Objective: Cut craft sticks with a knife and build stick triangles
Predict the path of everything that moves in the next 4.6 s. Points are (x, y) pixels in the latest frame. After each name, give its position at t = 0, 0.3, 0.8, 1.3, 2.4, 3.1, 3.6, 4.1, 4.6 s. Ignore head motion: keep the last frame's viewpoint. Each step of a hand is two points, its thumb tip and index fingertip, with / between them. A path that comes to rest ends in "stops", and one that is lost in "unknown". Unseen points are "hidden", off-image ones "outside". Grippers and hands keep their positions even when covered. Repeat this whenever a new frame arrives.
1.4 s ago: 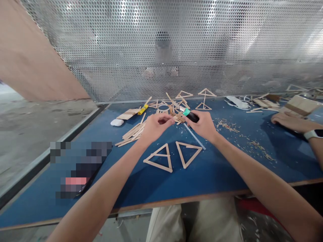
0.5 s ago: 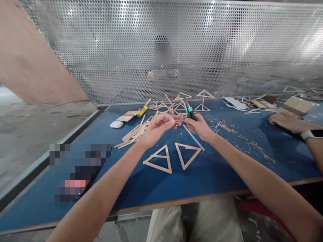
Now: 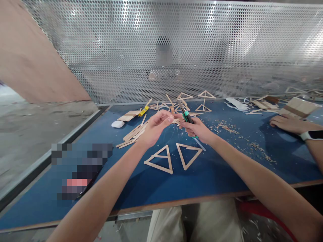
green and black utility knife: (187, 118) (187, 118) (186, 120) (195, 114) (192, 115) (189, 119) (190, 118) (190, 117) (196, 115)
left hand: (174, 119)/(174, 120) (177, 124)/(175, 127) (176, 121)/(172, 125) (175, 122)/(171, 127) (173, 119)/(173, 121) (181, 123)/(179, 125) (182, 125)/(181, 127) (181, 126)/(179, 129) (176, 122)/(175, 124)
right hand: (181, 124)/(182, 128) (180, 124)/(181, 129) (179, 126)/(181, 130) (188, 116)/(189, 122) (184, 119)/(184, 119) (182, 122)/(183, 125) (181, 122)/(182, 124) (180, 122)/(181, 125) (192, 120)/(190, 111)

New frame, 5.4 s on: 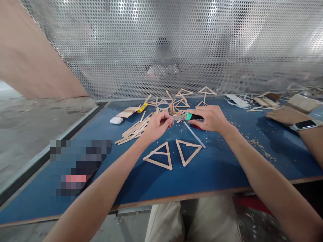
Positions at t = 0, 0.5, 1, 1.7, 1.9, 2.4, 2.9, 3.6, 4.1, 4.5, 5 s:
green and black utility knife: (192, 116) (190, 115) (201, 104) (191, 116) (190, 115) (186, 115) (197, 113) (195, 115) (193, 116) stops
small craft stick piece: (172, 118) (170, 116) (168, 116) (170, 116) (169, 115) (166, 112) (178, 118) (179, 120) (181, 121) stops
left hand: (173, 120)/(172, 123) (171, 117)/(169, 120) (170, 116)/(167, 119) (172, 118)/(169, 121) (170, 116)/(167, 120) (166, 113)/(163, 117) (178, 120)/(175, 123) (177, 118)/(178, 119) (180, 122)/(180, 122) (181, 123)/(180, 125) (181, 122)/(179, 126)
right hand: (189, 122)/(186, 112) (187, 119)/(185, 107) (196, 107)/(197, 100) (187, 121)/(186, 110) (187, 120)/(185, 109) (183, 119)/(182, 108) (185, 117)/(181, 114) (182, 122)/(182, 124) (181, 126)/(182, 127) (180, 127)/(185, 131) (180, 127)/(181, 128)

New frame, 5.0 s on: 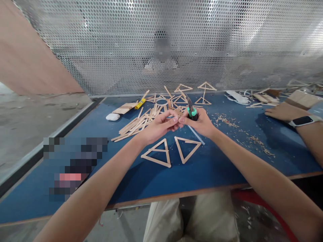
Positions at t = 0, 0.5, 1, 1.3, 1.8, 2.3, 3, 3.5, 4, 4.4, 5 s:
green and black utility knife: (193, 113) (195, 110) (196, 111) (195, 111) (193, 110) (194, 112) (194, 113) (195, 113) (193, 112) (200, 109) (189, 126)
small craft stick piece: (179, 119) (179, 116) (179, 117) (179, 117) (179, 116) (180, 120) (180, 122) (179, 122) (179, 119) (174, 124) (168, 126)
left hand: (180, 119)/(178, 122) (180, 118)/(179, 120) (180, 119)/(180, 121) (180, 120)/(181, 123) (180, 119)/(180, 121) (181, 123)/(180, 126) (181, 125)/(180, 129) (181, 125)/(181, 129) (182, 124)/(182, 128) (173, 127)/(173, 129) (165, 128)/(165, 129)
right hand: (179, 123)/(180, 125) (181, 116)/(181, 118) (183, 117)/(182, 119) (183, 119)/(182, 119) (181, 116)/(180, 119) (182, 122)/(182, 122) (181, 124)/(179, 122) (181, 123)/(181, 124) (180, 121)/(180, 121) (186, 113)/(183, 115) (185, 131)/(180, 120)

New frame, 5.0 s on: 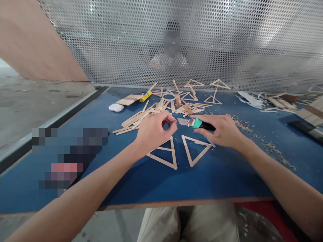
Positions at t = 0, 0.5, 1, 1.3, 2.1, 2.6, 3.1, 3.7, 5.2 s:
green and black utility knife: (201, 124) (201, 125) (199, 125) (206, 114) (200, 126) (200, 126) (201, 125) (198, 126) (210, 123)
small craft stick piece: (177, 122) (177, 123) (175, 124) (172, 127) (175, 124) (174, 123) (175, 124) (175, 127) (189, 125)
left hand: (175, 124)/(174, 126) (175, 124)/(174, 126) (172, 125)/(171, 127) (169, 129)/(168, 130) (173, 125)/(172, 128) (170, 125)/(169, 127) (171, 124)/(170, 127) (171, 128)/(170, 130) (190, 129)/(189, 133)
right hand: (196, 130)/(191, 117) (196, 130)/(191, 118) (194, 130)/(192, 114) (202, 120)/(203, 103) (195, 131)/(192, 117) (195, 131)/(191, 117) (195, 131)/(192, 116) (193, 131)/(191, 116) (193, 128)/(191, 129)

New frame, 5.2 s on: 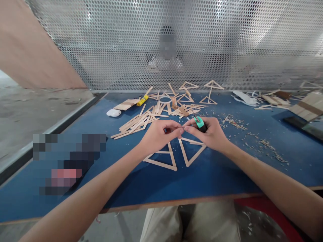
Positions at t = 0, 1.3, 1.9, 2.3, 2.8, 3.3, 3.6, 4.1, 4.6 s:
small craft stick piece: (183, 127) (180, 126) (178, 119) (181, 123) (180, 119) (182, 122) (183, 123) (186, 128) (184, 125)
left hand: (184, 131)/(183, 135) (182, 127)/(181, 129) (179, 120)/(178, 121) (182, 123)/(182, 123) (180, 120)/(180, 121) (182, 122)/(181, 123) (186, 125)/(185, 127) (188, 131)/(186, 132) (186, 129)/(185, 131)
right hand: (186, 129)/(185, 130) (183, 126)/(182, 128) (186, 121)/(186, 124) (180, 127)/(180, 128) (184, 123)/(184, 127) (192, 115)/(186, 113) (185, 123)/(185, 125) (192, 116)/(189, 118) (186, 123)/(183, 124)

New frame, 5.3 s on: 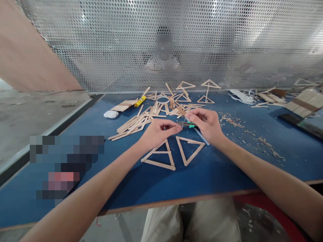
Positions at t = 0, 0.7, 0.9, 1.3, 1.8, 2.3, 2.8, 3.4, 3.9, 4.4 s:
left hand: (182, 127)/(183, 130) (179, 124)/(179, 128) (180, 124)/(179, 127) (183, 127)/(181, 128) (183, 127)/(182, 129) (180, 129)/(178, 132) (168, 135)/(166, 136) (170, 137)/(167, 139) (166, 138)/(163, 140) (156, 130)/(155, 128)
right hand: (188, 116)/(186, 118) (191, 112)/(190, 115) (188, 116)/(187, 119) (183, 122)/(182, 124) (184, 120)/(183, 121) (187, 118)/(187, 122) (190, 118)/(189, 122) (188, 121)/(188, 124) stops

